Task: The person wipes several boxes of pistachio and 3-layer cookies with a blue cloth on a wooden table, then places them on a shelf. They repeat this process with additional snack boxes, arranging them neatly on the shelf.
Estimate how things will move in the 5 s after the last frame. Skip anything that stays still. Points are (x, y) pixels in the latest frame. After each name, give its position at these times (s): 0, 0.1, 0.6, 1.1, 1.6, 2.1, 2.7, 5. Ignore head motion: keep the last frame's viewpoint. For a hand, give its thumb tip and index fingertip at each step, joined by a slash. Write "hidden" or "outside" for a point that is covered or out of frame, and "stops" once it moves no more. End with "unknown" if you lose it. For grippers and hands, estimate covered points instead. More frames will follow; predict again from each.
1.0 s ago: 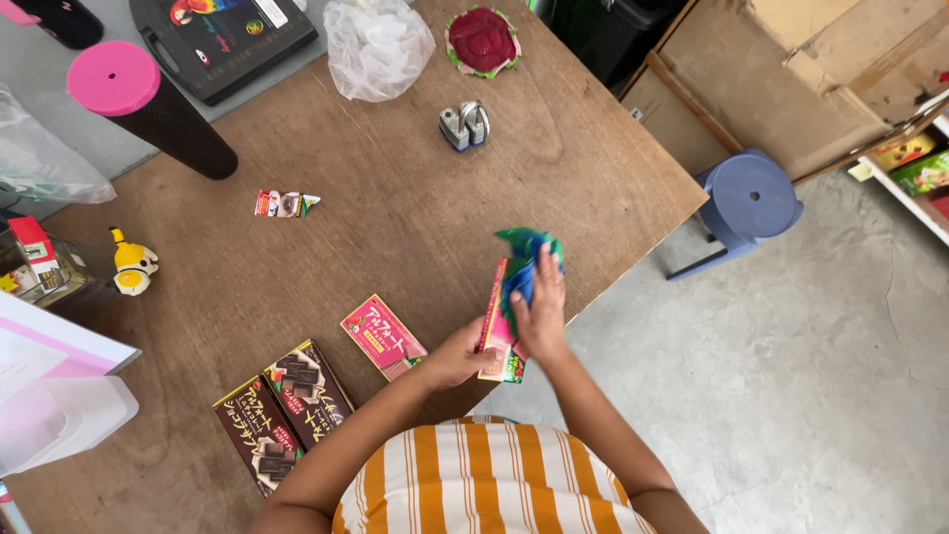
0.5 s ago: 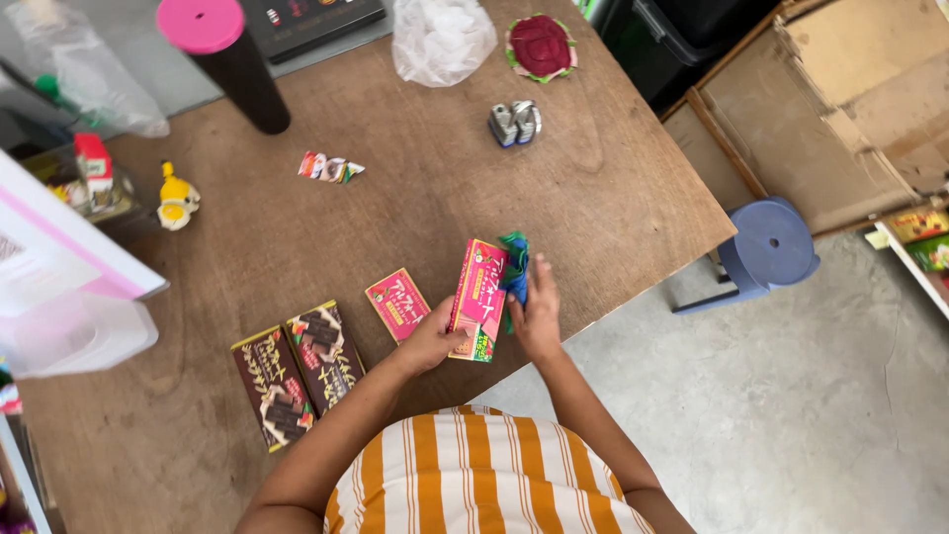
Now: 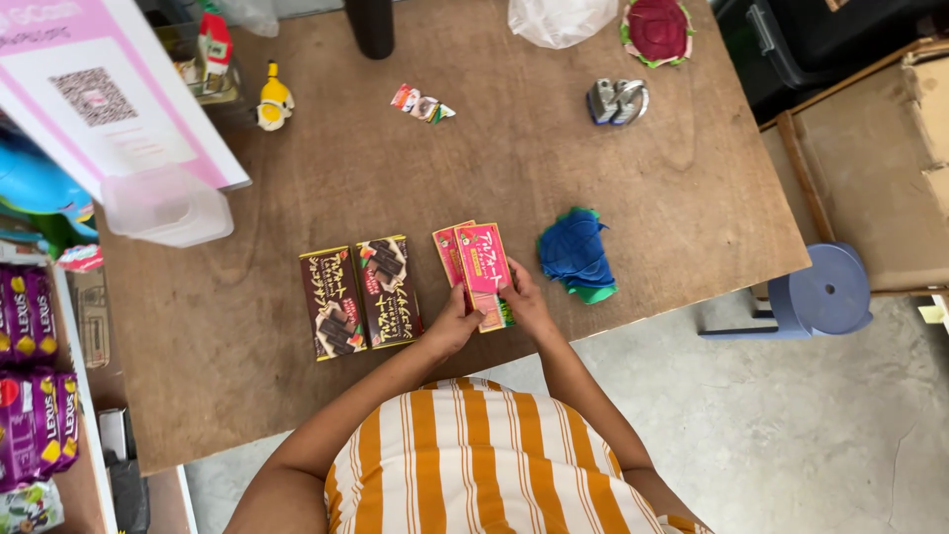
pink Alfort strawberry biscuit box: (485, 276) (483, 275) (468, 274) (476, 284) (485, 282) (304, 443) outside hidden
pink Alfort strawberry biscuit box: (451, 261) (451, 261) hidden hidden hidden hidden outside hidden
left hand: (483, 309)/(472, 279) (477, 314)/(464, 285) (462, 303)/(453, 276) (468, 307)/(466, 286) (467, 310)/(467, 288) (323, 465)/(328, 439) outside unknown
right hand: (497, 282)/(499, 257) (495, 276)/(496, 253) (481, 283)/(485, 257) (483, 290)/(488, 270) (496, 295)/(499, 261) (319, 462)/(295, 409) outside unknown

